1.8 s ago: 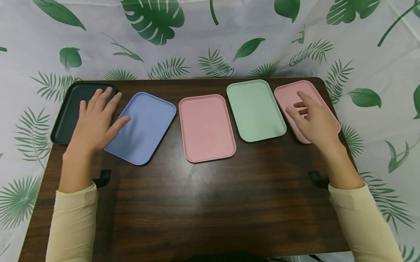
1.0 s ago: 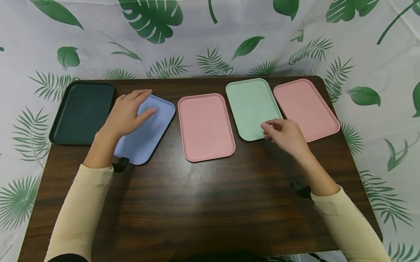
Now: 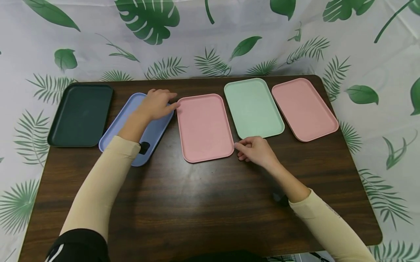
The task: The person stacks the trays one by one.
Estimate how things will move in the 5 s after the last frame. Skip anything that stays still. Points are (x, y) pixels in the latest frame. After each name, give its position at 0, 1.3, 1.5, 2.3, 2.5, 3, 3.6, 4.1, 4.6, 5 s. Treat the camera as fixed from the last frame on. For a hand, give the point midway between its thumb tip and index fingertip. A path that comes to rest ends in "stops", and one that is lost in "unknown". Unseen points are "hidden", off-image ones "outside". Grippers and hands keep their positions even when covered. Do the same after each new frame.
left hand: (180, 99) (184, 99) (184, 99) (183, 104) (184, 105) (186, 109) stops
right hand: (237, 146) (233, 146) (233, 146) (232, 151) (232, 152) stops

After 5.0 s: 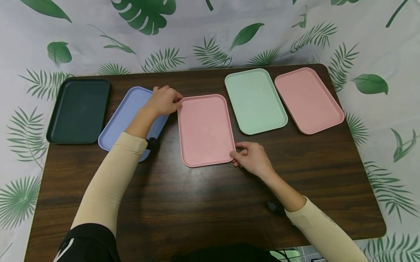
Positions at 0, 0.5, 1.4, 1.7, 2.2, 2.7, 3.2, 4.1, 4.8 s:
left hand: (185, 102) (185, 99) (194, 88) (201, 85) (214, 84) (227, 83) (229, 84) (228, 86) (226, 87)
right hand: (234, 149) (236, 148) (273, 131) (280, 128) (287, 125) (289, 121) (288, 120) stops

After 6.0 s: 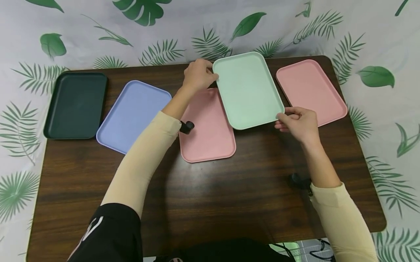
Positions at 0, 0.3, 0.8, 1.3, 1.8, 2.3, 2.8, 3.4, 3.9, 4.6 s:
mint green tray: (248, 90) (242, 92) (232, 99) (225, 107) (217, 114) (212, 118) (208, 121) stops
left hand: (218, 74) (212, 73) (202, 78) (196, 85) (189, 91) (184, 95) (181, 98) (179, 99) stops
right hand: (282, 112) (276, 115) (266, 123) (260, 130) (250, 138) (244, 143) (239, 146) stops

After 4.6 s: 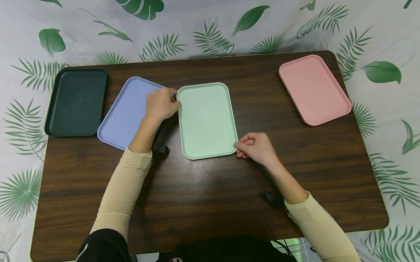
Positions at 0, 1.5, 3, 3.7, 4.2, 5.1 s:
left hand: (181, 98) (180, 92) (276, 112) (297, 123) (308, 123) (304, 125)
right hand: (238, 145) (244, 142) (349, 112) (349, 108) (346, 107) (342, 112)

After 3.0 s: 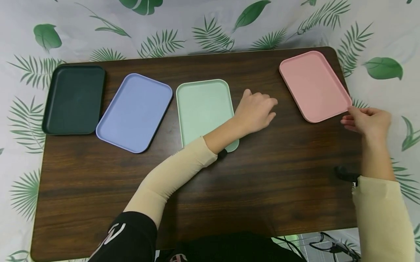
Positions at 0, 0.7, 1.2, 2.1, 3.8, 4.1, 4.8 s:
pink tray: (315, 86) (315, 86) (314, 86) (314, 87) (309, 88) (312, 83) (299, 78)
left hand: (277, 110) (298, 120) (309, 121) (305, 122) (286, 109) (287, 106) (272, 106)
right hand: (350, 109) (350, 105) (347, 104) (343, 109) (334, 117) (337, 115) (330, 113)

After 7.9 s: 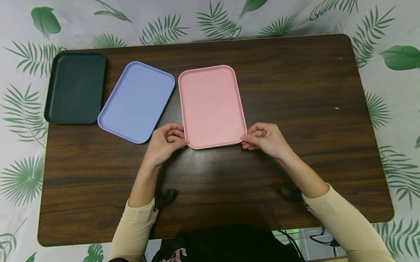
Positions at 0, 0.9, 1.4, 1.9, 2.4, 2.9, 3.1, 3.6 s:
left hand: (188, 136) (187, 135) (187, 135) (188, 135) (187, 135) (166, 132) (144, 130) (102, 132)
right hand: (246, 137) (243, 138) (243, 139) (243, 139) (244, 138) (248, 133) (246, 131) (226, 115)

